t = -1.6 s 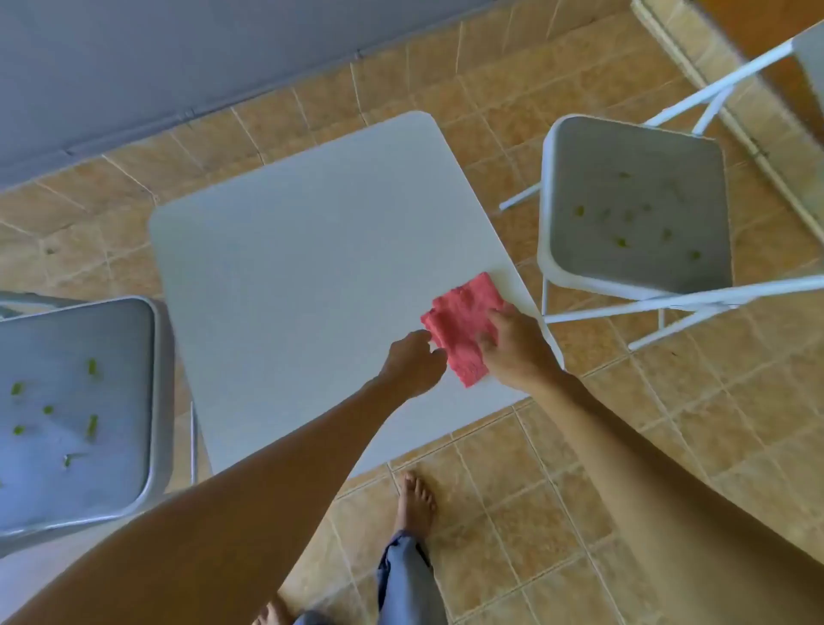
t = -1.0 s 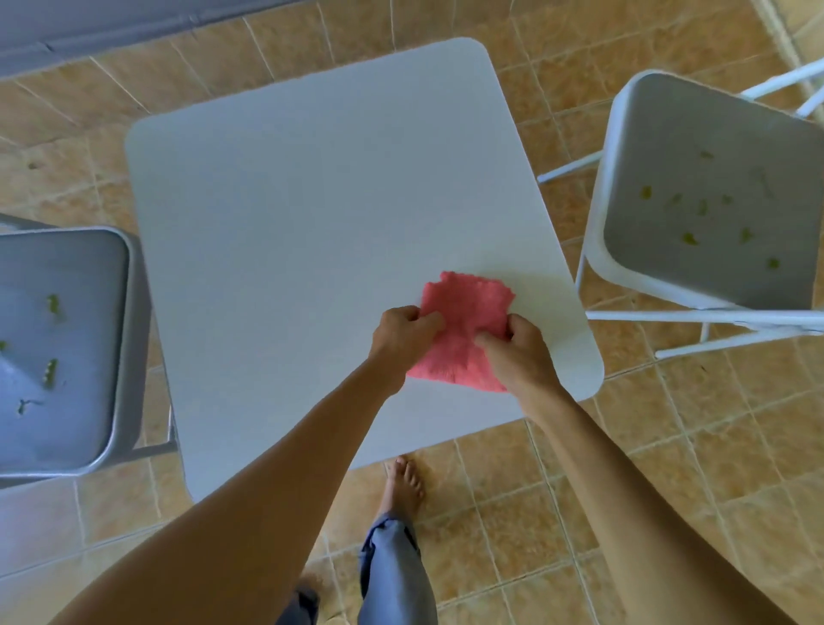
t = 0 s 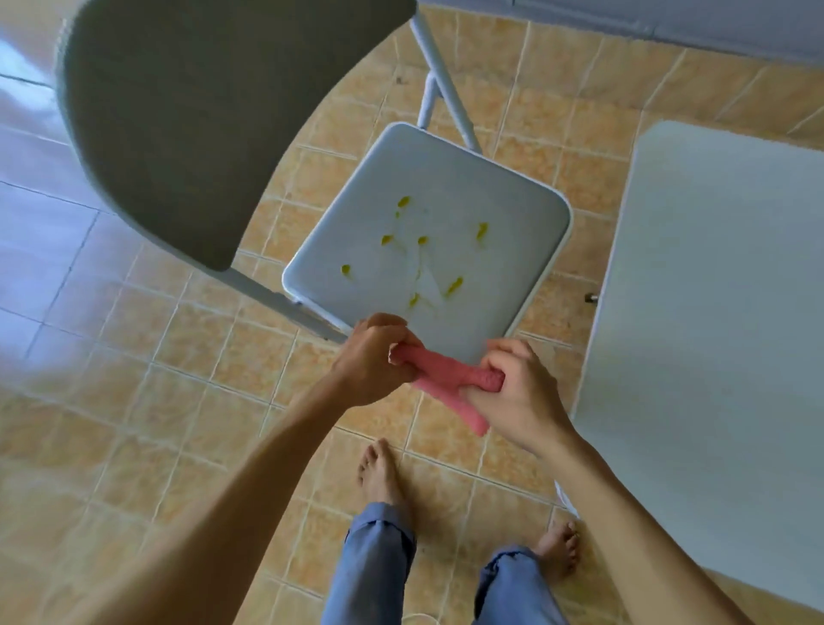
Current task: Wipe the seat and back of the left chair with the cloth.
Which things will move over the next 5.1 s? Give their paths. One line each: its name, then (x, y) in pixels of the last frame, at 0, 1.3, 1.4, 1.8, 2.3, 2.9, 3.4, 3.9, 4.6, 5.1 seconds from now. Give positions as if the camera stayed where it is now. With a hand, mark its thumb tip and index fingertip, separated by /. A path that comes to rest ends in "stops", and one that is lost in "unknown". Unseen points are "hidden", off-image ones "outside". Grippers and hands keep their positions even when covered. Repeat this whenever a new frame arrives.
pink cleaning cloth: (447, 379) (426, 252) (364, 279) (385, 238) (383, 221) (361, 197) (376, 156) (355, 222) (461, 169) (457, 247)
left hand: (418, 373)/(420, 348) (355, 320)/(329, 302) (357, 325)/(329, 302) (358, 334)/(329, 304) (355, 329)/(327, 300) (327, 296)/(295, 274) (321, 285)/(293, 268) (318, 283)/(289, 270) (320, 281)/(288, 267) (331, 276)/(299, 263)
right hand: (463, 388)/(478, 390) (421, 245)/(423, 235) (366, 285)/(362, 272) (382, 234)/(380, 221) (370, 194)/(367, 183) (347, 177)/(343, 170) (377, 160)/(372, 148) (368, 224)/(350, 220) (456, 180)/(457, 168) (453, 268)/(459, 242)

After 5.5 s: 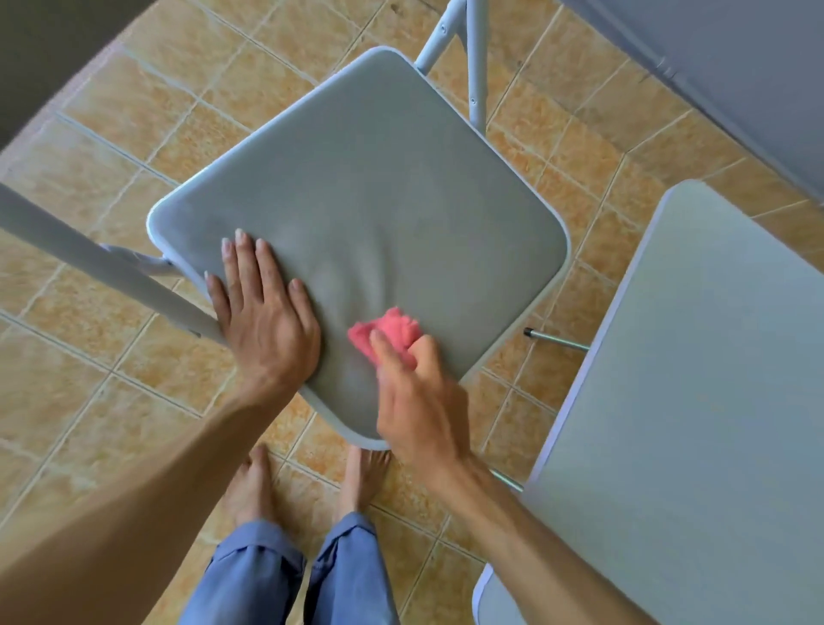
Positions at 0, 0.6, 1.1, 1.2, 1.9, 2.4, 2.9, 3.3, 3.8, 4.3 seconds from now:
pink cleaning cloth: (388, 336) (480, 296) (537, 251) (487, 310) (530, 292) (476, 264) (367, 357) (393, 221) (476, 133) (407, 43)
left hand: (289, 279)/(253, 242) (287, 279)/(252, 240) (287, 281)/(252, 241) (289, 282)/(253, 243) (290, 281)/(255, 241) (287, 276)/(255, 239) (245, 266)/(214, 235) (235, 274)/(197, 244) (255, 278)/(214, 248) (259, 279)/(213, 247)
right hand: (387, 370)/(371, 325) (449, 305)/(457, 293) (526, 257)/(533, 235) (466, 327)/(474, 279) (495, 279)/(508, 265) (478, 268)/(457, 235) (359, 382)/(344, 361) (386, 243)/(381, 206) (454, 156)/(469, 127) (414, 64)/(402, 47)

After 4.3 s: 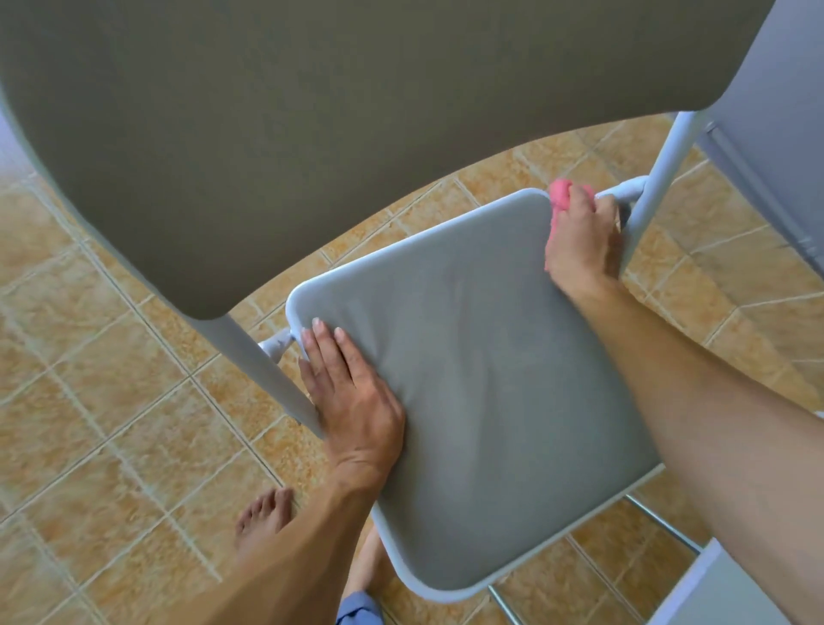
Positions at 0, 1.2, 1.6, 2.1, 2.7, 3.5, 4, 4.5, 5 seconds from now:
pink cleaning cloth: (565, 200) (336, 313) (404, 514) (401, 364) (582, 324) (526, 384) (649, 383) (528, 551) (645, 432)
left hand: (362, 374)/(333, 333) (322, 397)/(349, 335) (334, 429)/(343, 363) (329, 399)/(326, 342) (433, 412)/(416, 361) (420, 417)/(408, 369) (413, 427)/(397, 379) (457, 448)/(455, 399) (458, 462)/(455, 411)
right hand: (567, 220)/(558, 200) (331, 332)/(324, 327) (416, 539)/(401, 537) (396, 390)/(392, 358) (580, 327)/(580, 303) (509, 412)/(503, 377) (659, 394)/(637, 369) (526, 585)/(512, 533) (627, 448)/(635, 427)

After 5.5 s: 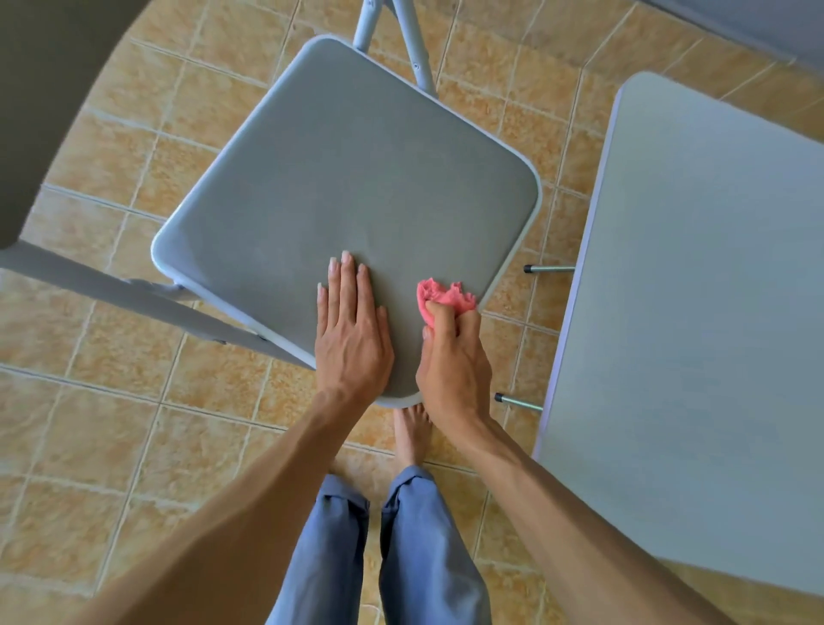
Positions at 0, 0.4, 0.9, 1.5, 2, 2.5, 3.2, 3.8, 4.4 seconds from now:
pink cleaning cloth: (443, 300) (436, 340) (362, 383) (67, 59) outside outside (141, 39) outside outside
left hand: (374, 305)/(351, 267) (337, 358)/(319, 316) (295, 317)/(286, 270) unknown
right hand: (427, 331)/(428, 305) (415, 368)/(417, 337) (374, 369)/(350, 345) outside (14, 37)/outside outside outside outside outside

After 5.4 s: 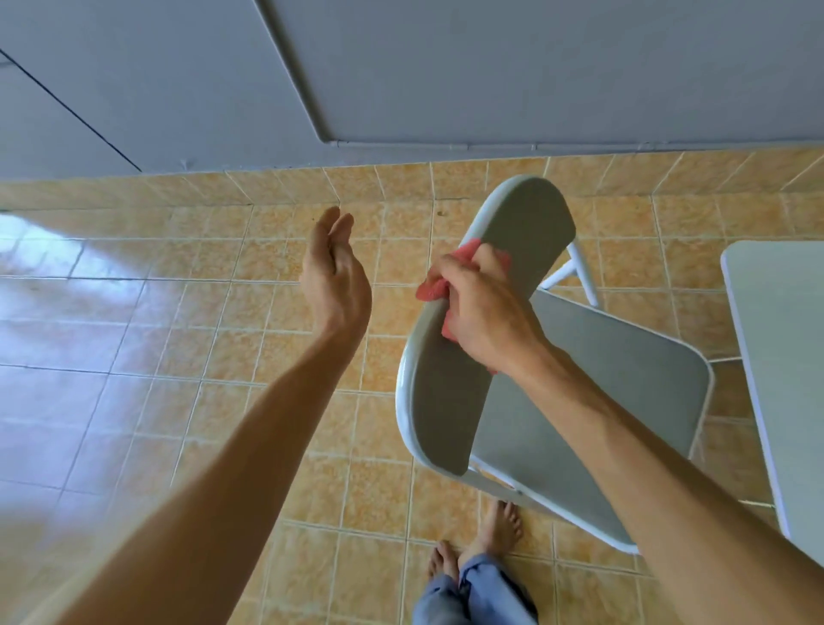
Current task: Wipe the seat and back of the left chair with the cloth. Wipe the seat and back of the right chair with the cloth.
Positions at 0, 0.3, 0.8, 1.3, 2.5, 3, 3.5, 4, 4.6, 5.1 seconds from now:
pink cleaning cloth: (457, 281) (419, 367) (501, 435) (509, 352) outside hidden hidden hidden hidden hidden
left hand: (337, 238)/(337, 213) (370, 255)/(380, 232) (414, 305)/(419, 291) (411, 306)/(426, 300) outside/(811, 565) unknown
right hand: (457, 306)/(428, 298) (399, 405)/(397, 390) (516, 433)/(489, 411) (529, 342)/(522, 315) outside unknown

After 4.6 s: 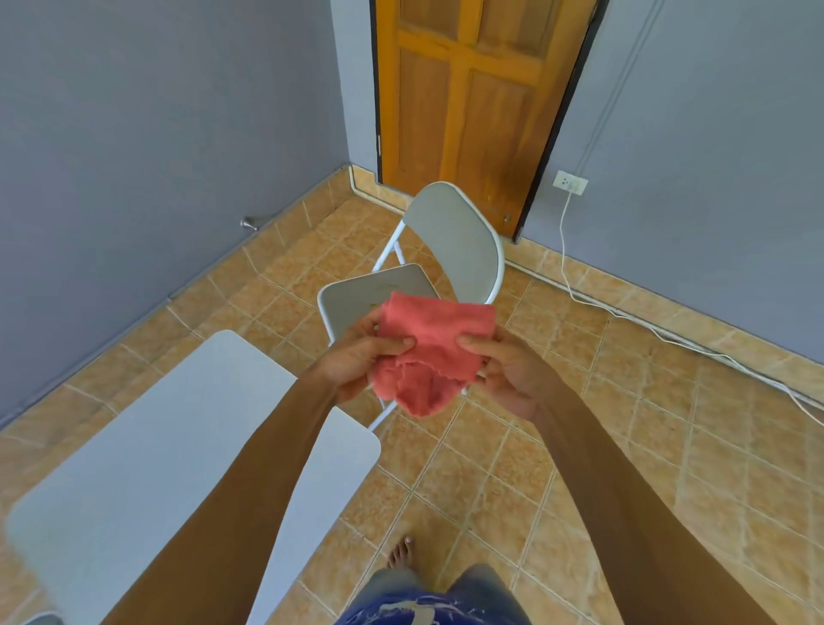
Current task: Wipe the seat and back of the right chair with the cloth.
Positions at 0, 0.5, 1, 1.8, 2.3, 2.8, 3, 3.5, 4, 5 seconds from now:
pink cleaning cloth: (433, 349) (408, 258) (396, 198) (370, 290) (357, 341) (357, 344) (390, 326) (349, 331) (343, 308) (394, 275)
left hand: (413, 351)/(417, 321) (386, 248)/(382, 241) (356, 206)/(368, 181) (358, 278)/(355, 267) (327, 340)/(332, 331) (342, 344)/(334, 335) (343, 346)/(335, 335) (338, 336)/(326, 328) (337, 326)/(325, 316) (334, 317)/(323, 307)
right hand: (452, 343)/(447, 326) (426, 252)/(420, 220) (417, 186)/(395, 168) (369, 283)/(379, 271) (366, 336)/(352, 330) (362, 353)/(351, 342) (384, 328)/(398, 330) (354, 337)/(344, 326) (348, 323)/(336, 312) (388, 270)/(397, 276)

